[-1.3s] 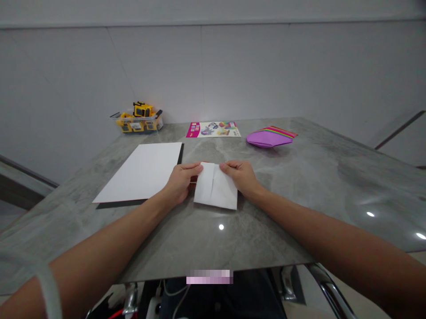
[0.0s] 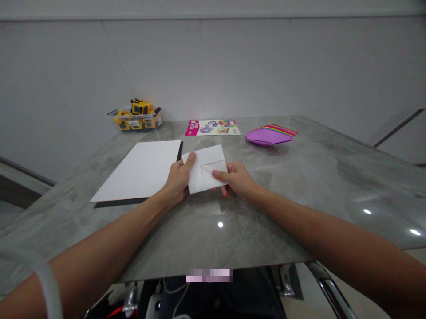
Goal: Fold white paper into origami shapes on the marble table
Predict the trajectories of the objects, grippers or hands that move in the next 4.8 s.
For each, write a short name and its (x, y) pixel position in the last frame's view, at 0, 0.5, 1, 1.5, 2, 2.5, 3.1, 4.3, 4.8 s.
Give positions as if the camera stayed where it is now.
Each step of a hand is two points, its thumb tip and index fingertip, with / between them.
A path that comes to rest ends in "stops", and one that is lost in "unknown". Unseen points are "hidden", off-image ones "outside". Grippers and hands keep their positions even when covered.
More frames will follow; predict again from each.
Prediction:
folded white paper: (206, 169) (207, 158) (209, 154) (210, 155) (213, 169) (215, 174) (213, 188) (207, 190) (212, 185)
left hand: (196, 156)/(201, 161) (202, 162)/(205, 163) (207, 168)/(209, 172) (211, 168)/(214, 179) (212, 171)/(212, 171) (216, 180)/(217, 181) (213, 175)/(207, 172) (203, 160)/(204, 176) (213, 173)/(212, 173)
right hand: (210, 173)/(214, 180) (213, 164)/(216, 171) (215, 166)/(219, 170) (219, 161)/(222, 169) (217, 164)/(217, 168) (219, 164)/(219, 167) (216, 170)/(220, 174) (216, 176)/(220, 185) (218, 170)/(219, 175)

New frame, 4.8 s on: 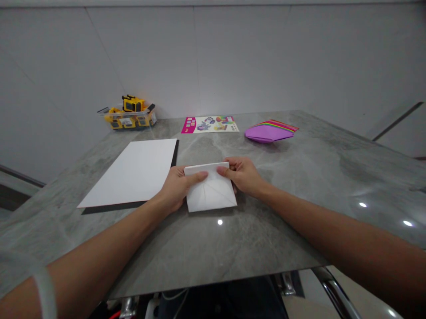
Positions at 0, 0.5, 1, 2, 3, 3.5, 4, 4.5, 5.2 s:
folded white paper: (210, 187) (201, 173) (213, 176) (215, 178) (216, 161) (210, 163) (206, 171) (205, 167) (209, 187)
left hand: (210, 174)/(209, 173) (176, 148)/(189, 162) (208, 173)/(210, 174) (213, 177)/(215, 177) (207, 168)/(210, 171) (195, 158)/(196, 161) (202, 167)/(202, 166) (186, 150)/(195, 156) (205, 179)/(205, 178)
right hand: (216, 170)/(218, 175) (211, 177)/(219, 187) (223, 161)/(220, 161) (220, 165)/(219, 172) (223, 155)/(220, 160) (218, 167)/(214, 165) (212, 181)/(211, 181) (208, 177)/(208, 179) (216, 187)/(220, 189)

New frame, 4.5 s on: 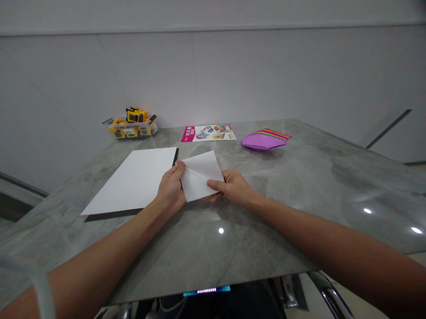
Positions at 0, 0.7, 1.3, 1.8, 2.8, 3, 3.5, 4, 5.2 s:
folded white paper: (201, 175) (205, 194) (202, 195) (201, 197) (195, 171) (198, 175) (197, 177) (202, 183) (209, 187)
left hand: (183, 159)/(192, 164) (201, 186)/(201, 186) (201, 177)/(200, 187) (194, 172)/(187, 189) (193, 172)/(194, 166) (195, 175)/(196, 169) (192, 179)/(200, 172) (198, 182)/(203, 179) (208, 186)/(197, 189)
right hand: (203, 185)/(204, 187) (211, 195)/(215, 196) (210, 185)/(216, 190) (208, 188)/(214, 193) (208, 180)/(212, 180) (212, 193)/(204, 171) (208, 206)/(198, 186) (207, 203)/(197, 190) (210, 183)/(206, 167)

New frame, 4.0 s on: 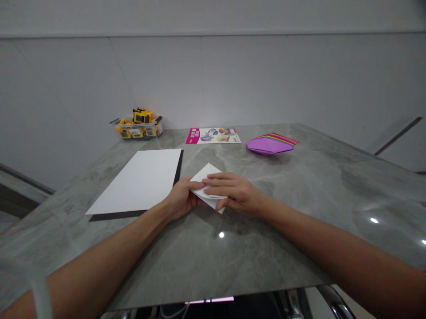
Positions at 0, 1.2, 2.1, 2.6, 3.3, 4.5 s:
folded white paper: (210, 186) (217, 190) (219, 183) (213, 198) stops
left hand: (205, 185)/(211, 181) (216, 189)/(204, 192) (211, 183)/(202, 186) (215, 186)/(214, 193) (212, 185)/(211, 186) (208, 183)/(205, 197)
right hand: (215, 207)/(204, 193) (218, 186)/(214, 170) (219, 184)/(217, 180) (213, 194)/(216, 194) (216, 188)/(219, 188) (222, 179)/(226, 187)

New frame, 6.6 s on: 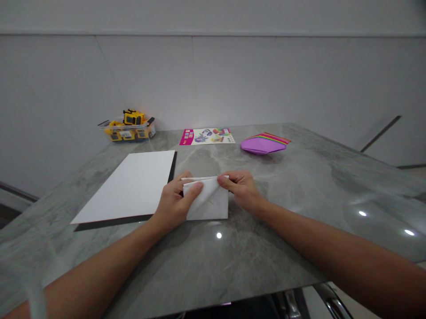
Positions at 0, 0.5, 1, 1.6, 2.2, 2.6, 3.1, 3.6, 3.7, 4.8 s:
folded white paper: (206, 198) (209, 203) (209, 202) (214, 205) (209, 180) (209, 181) (205, 178) (202, 176) (202, 175) (203, 171)
left hand: (200, 185)/(198, 199) (200, 185)/(196, 198) (200, 185)/(196, 198) (205, 192)/(200, 203) (207, 188)/(210, 195) (209, 190)/(212, 199) (205, 188)/(209, 195) (203, 186)/(206, 187) (203, 186)/(206, 185) (201, 181)/(202, 198)
right hand: (217, 178)/(217, 190) (223, 172)/(233, 193) (222, 174)/(230, 196) (213, 182)/(216, 194) (211, 184)/(210, 196) (210, 192)/(206, 194) (215, 190)/(220, 203) (217, 189)/(232, 205) (216, 189)/(234, 202) (221, 173)/(230, 200)

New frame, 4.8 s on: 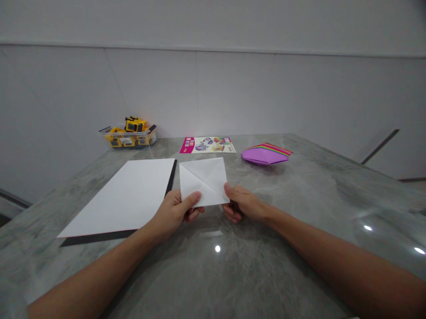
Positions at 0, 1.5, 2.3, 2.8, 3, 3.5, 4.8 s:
folded white paper: (204, 183) (209, 203) (207, 209) (209, 208) (202, 199) (202, 195) (195, 192)
left hand: (201, 194)/(202, 213) (208, 200)/(200, 189) (195, 187)/(197, 201) (202, 193)/(204, 198) (203, 195)/(202, 195) (203, 190)/(204, 189) (202, 193)/(199, 188)
right hand: (223, 186)/(232, 215) (208, 206)/(206, 199) (207, 214)/(203, 202) (209, 212)/(204, 202) (207, 207)/(207, 211) (209, 198)/(216, 208) (205, 206)/(215, 221)

